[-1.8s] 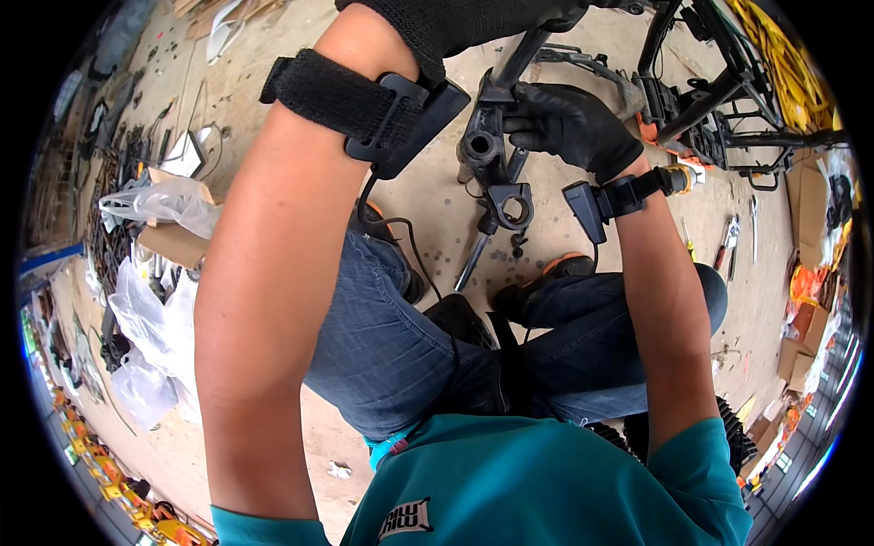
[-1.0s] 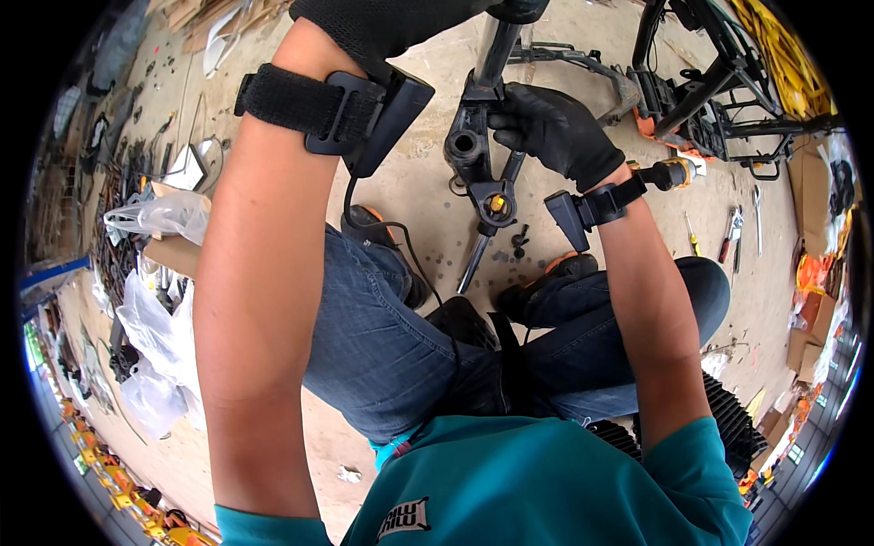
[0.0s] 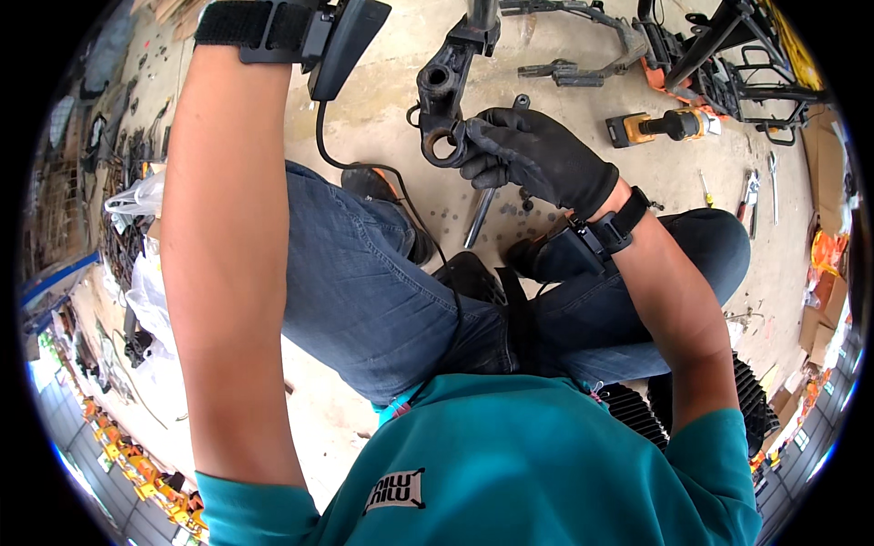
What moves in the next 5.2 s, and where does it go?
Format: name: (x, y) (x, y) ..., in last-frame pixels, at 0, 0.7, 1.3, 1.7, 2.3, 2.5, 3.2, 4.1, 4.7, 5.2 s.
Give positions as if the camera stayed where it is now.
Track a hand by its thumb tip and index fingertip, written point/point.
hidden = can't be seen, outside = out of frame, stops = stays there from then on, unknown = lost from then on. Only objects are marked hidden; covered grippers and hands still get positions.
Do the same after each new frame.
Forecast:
black fork yoke with steering stem and one leg: (442, 74) (453, 76) (442, 67) (455, 46) (463, 30) (443, 49) (448, 60) (451, 56) (461, 65) (455, 68)
black and chrome fork leg with orange reflector: (489, 195) (489, 195) (489, 195) (492, 167) (513, 159) (525, 122) (789, 54) hidden hidden hidden
right hand: (479, 124)/(459, 137) (430, 137)/(423, 153) (529, 94)/(522, 112) (476, 182)/(490, 180) (496, 173)/(501, 176) (512, 137)/(513, 138) (782, 93)/(764, 45) (660, 77)/(658, 24) (618, 68)/(640, 20) (602, 97)/(603, 34)

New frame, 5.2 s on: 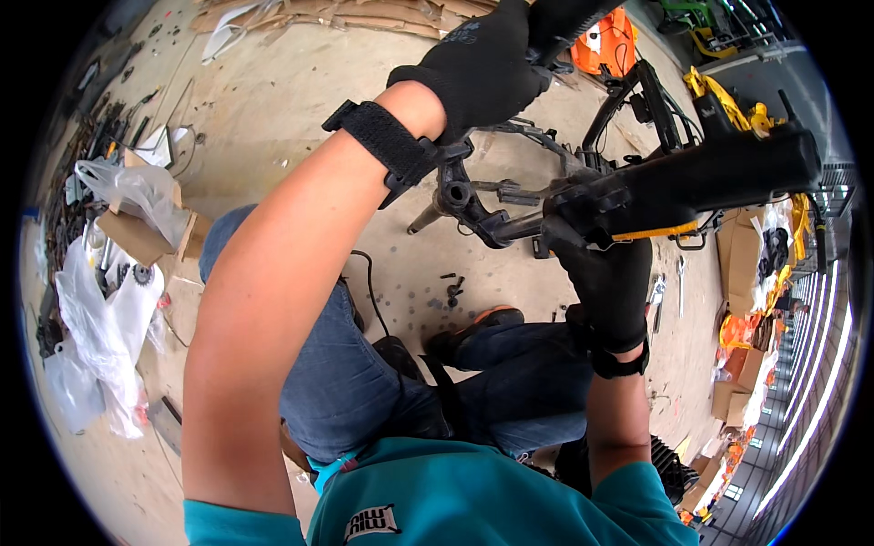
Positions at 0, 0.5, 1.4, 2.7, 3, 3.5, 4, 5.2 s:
black fork yoke with steering stem and one leg: (455, 188) (458, 185) (460, 180) (450, 168) (461, 172) (448, 178) (481, 207) (424, 281)
black and chrome fork leg with orange reflector: (615, 202) (626, 200) (602, 160) (393, 111) (361, 107) (355, 97) (421, 82) (352, 215)
left hand: (541, 66)/(521, 34) (540, 82)/(521, 36) (521, 70)/(496, 40) (454, 232)/(453, 188) (441, 210)/(441, 201) (426, 200)/(419, 180) (455, 210)/(452, 195) (405, 277)/(410, 282)
right hand: (554, 232)/(566, 190) (537, 248)/(554, 201) (501, 217)/(509, 204) (391, 228)/(443, 189) (488, 170)/(501, 144) (466, 155)/(463, 157) (514, 184)/(510, 204) (430, 253)/(440, 254)

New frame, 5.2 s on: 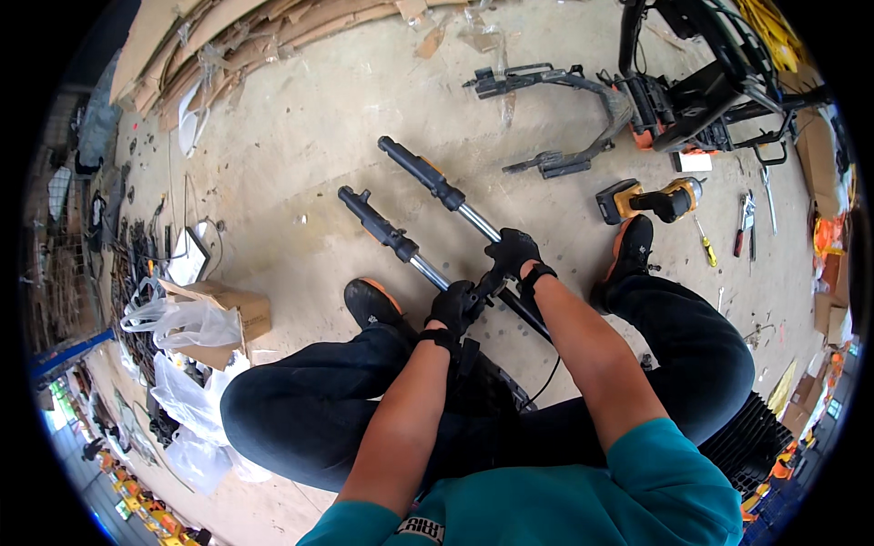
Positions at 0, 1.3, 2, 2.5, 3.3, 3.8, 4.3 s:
black fork yoke with steering stem and one leg: (490, 283) (505, 258) (514, 265) (524, 269) (535, 289) (545, 291) (484, 233)
black and chrome fork leg with orange reflector: (393, 239) (414, 242) (423, 256) (432, 263) (467, 322) (477, 337) (438, 300)
left hand: (468, 285)/(476, 288) (477, 276)/(486, 285) (439, 263)/(445, 274) (438, 269)/(441, 278) (489, 249)/(489, 258) (503, 277)/(496, 268) (474, 273)/(475, 259)
right hand: (488, 251)/(500, 246) (496, 240)/(507, 229) (536, 283)/(521, 299) (543, 280)/(526, 285) unknown

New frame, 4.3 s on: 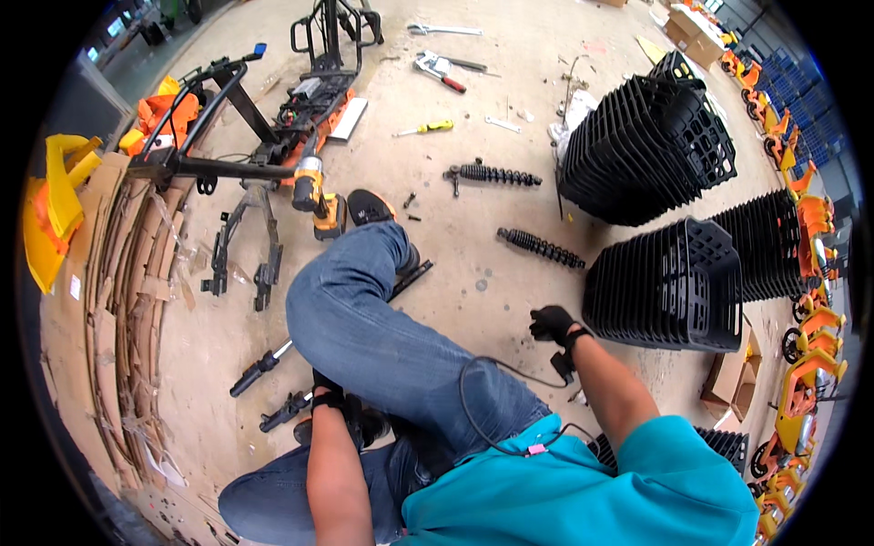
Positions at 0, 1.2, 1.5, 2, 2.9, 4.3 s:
black fork yoke with steering stem and one leg: (284, 349) (313, 359) (313, 359) (313, 348) (310, 342) (290, 337)
black and chrome fork leg with orange reflector: (291, 408) (277, 423) (277, 423) (281, 409) (279, 399) (254, 388)
left hand: (348, 359)/(341, 352) (384, 342)/(379, 340) (410, 335)/(401, 333) (346, 344)/(329, 344) (339, 350)/(332, 357) (305, 322)/(307, 336)
right hand: (530, 312)/(531, 322) (515, 318)/(510, 322) (541, 302)/(536, 306) (478, 112)/(465, 112) (365, 314)/(373, 325) (330, 324)/(325, 343)

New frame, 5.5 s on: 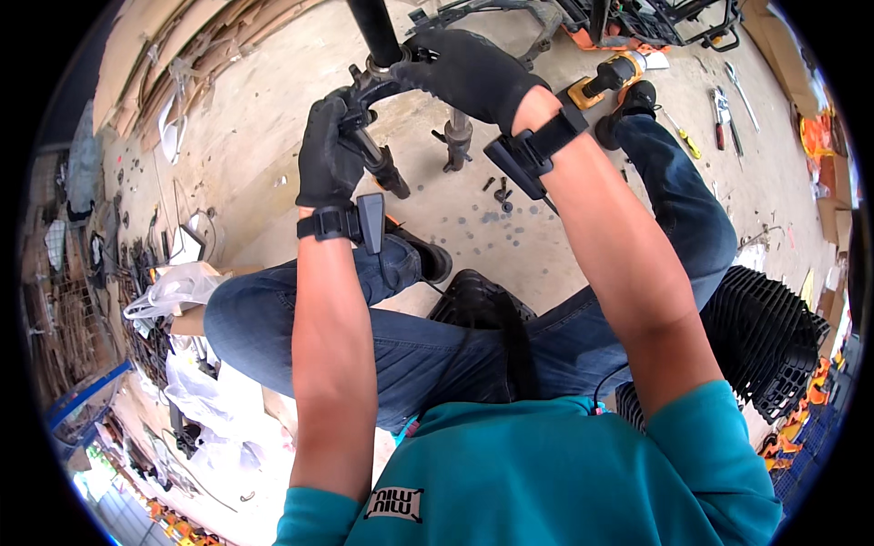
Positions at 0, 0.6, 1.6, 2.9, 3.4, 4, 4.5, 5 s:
black fork yoke with steering stem and one leg: (382, 82) (394, 107) (383, 126) (384, 99) (399, 96) (411, 93) stops
black and chrome fork leg with orange reflector: (378, 161) (376, 177) (392, 207) (421, 186) (429, 184) stops
small dark bolt: (503, 183) (503, 183) (503, 183) (503, 183) (502, 177) (502, 171) (505, 70) (495, 71)
left hand: (330, 102)/(349, 89) (341, 140)/(348, 113) (398, 147)/(391, 148) (396, 112)/(400, 118) (382, 105)/(403, 113) (395, 108)/(423, 128) (408, 106)/(406, 103) (408, 101)/(398, 86)
right hand: (396, 72)/(416, 54) (468, 150)/(456, 115) (437, 151)/(444, 140) (504, 159)/(504, 162) (495, 180)/(501, 179) (502, 166)/(502, 167) (500, 83)/(490, 78) (484, 89)/(477, 84)

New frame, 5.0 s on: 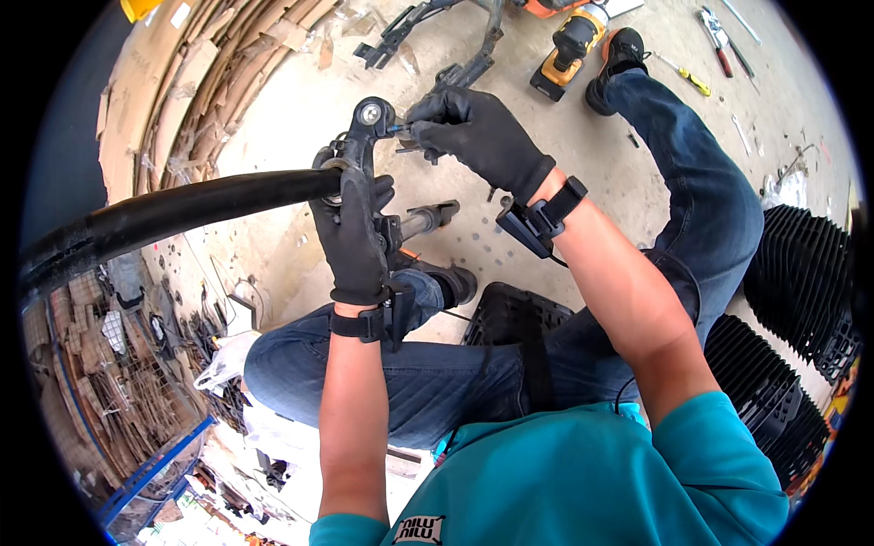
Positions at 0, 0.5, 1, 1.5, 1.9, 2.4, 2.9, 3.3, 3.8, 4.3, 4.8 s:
black fork yoke with steering stem and one leg: (352, 161) (364, 156) (373, 155) (369, 155) (370, 154) (372, 154) (370, 152) (365, 150) (361, 152) (362, 146) (367, 146)
black and chrome fork leg with orange reflector: (419, 220) (413, 222) (411, 223) stops
small dark bolt: (397, 128) (395, 147) (400, 142) (394, 142) (399, 143) (400, 143) (402, 151) (399, 149) stops
left hand: (348, 177)/(342, 157) (366, 175)/(352, 154) (378, 175)/(359, 153) (373, 174)/(355, 149) (375, 173)/(342, 148) (379, 172)/(348, 149) (377, 173)/(345, 145) (373, 170)/(344, 145) (370, 165)/(351, 154) (374, 164)/(354, 150) (379, 164)/(358, 145)
right hand: (418, 131)/(413, 125) (412, 130)/(413, 130) (417, 130)/(418, 134) (414, 136)/(416, 128) (417, 133)/(423, 127) (417, 129)/(422, 136) (412, 125)/(420, 135) (412, 131)/(420, 132) (405, 127)/(415, 126) (406, 118)/(416, 131) (411, 118)/(420, 131)

